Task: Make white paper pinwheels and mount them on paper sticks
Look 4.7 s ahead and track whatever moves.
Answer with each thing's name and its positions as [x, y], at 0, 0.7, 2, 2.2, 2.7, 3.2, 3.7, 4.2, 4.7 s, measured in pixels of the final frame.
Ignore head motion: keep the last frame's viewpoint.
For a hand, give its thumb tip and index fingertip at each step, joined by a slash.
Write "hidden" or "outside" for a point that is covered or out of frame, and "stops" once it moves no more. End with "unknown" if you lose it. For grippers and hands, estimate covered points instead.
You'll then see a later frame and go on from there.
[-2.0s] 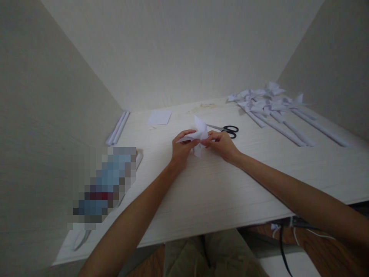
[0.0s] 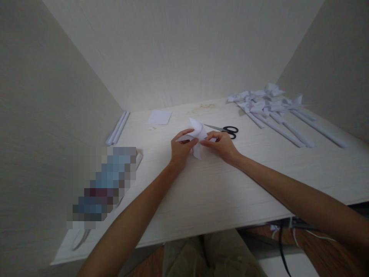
white paper pinwheel: [198, 136] [202, 143] [203, 140] [203, 139] [203, 139] [204, 140] [205, 140] [204, 146] [193, 158]
left hand: [199, 140]/[194, 130] [201, 146]/[197, 135] [203, 143]/[195, 135] [203, 143]/[195, 134] [203, 142]/[194, 134] [203, 142]/[194, 135] [204, 144]/[195, 136] [196, 150]/[193, 140] [181, 158]/[190, 143]
right hand: [201, 142]/[206, 143] [202, 146]/[208, 132] [203, 143]/[210, 131] [204, 142]/[211, 130] [203, 142]/[211, 130] [204, 143]/[210, 131] [206, 136]/[211, 131] [206, 133]/[210, 135] [157, 128]/[154, 128]

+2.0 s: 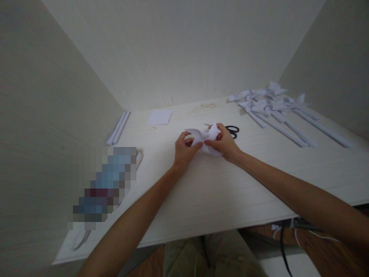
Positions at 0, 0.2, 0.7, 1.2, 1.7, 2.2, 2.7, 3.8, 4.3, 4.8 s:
white paper pinwheel: [204, 140] [204, 139] [204, 138] [205, 139] [206, 140] [204, 146] [194, 158] [186, 134] stops
small wooden toothpick: hidden hidden hidden hidden hidden [142, 132] [143, 129] [184, 111] [191, 134] [197, 136]
left hand: [204, 143]/[195, 135] [203, 142]/[195, 134] [203, 141]/[194, 133] [204, 142]/[195, 135] [204, 144]/[196, 136] [197, 149]/[193, 140] [182, 158]/[191, 143] [182, 138]/[180, 131] [183, 134]/[175, 131] [186, 134]/[178, 131]
right hand: [204, 143]/[211, 130] [204, 142]/[211, 129] [204, 141]/[212, 129] [205, 142]/[211, 130] [207, 135]/[212, 131] [207, 132]/[211, 135] [157, 127]/[154, 128] [194, 113]/[197, 110] [203, 132]/[207, 135] [199, 142]/[201, 136]

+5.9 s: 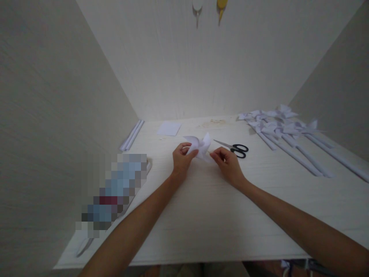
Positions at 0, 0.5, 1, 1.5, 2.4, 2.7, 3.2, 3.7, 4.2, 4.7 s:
white paper pinwheel: [200, 147] [204, 148] [206, 149] stops
left hand: [199, 150]/[192, 146] [203, 153]/[196, 147] [204, 154]/[198, 149] [203, 154]/[198, 149] [205, 155]/[200, 150] stops

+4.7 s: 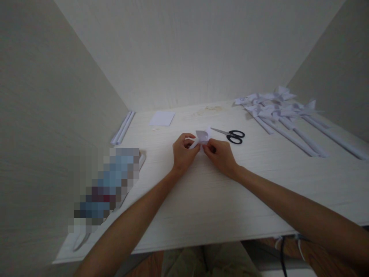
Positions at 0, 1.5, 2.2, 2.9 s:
right hand: [204, 146]/[210, 153] [202, 144]/[207, 148] [206, 146]/[207, 149] [207, 142]/[204, 146]

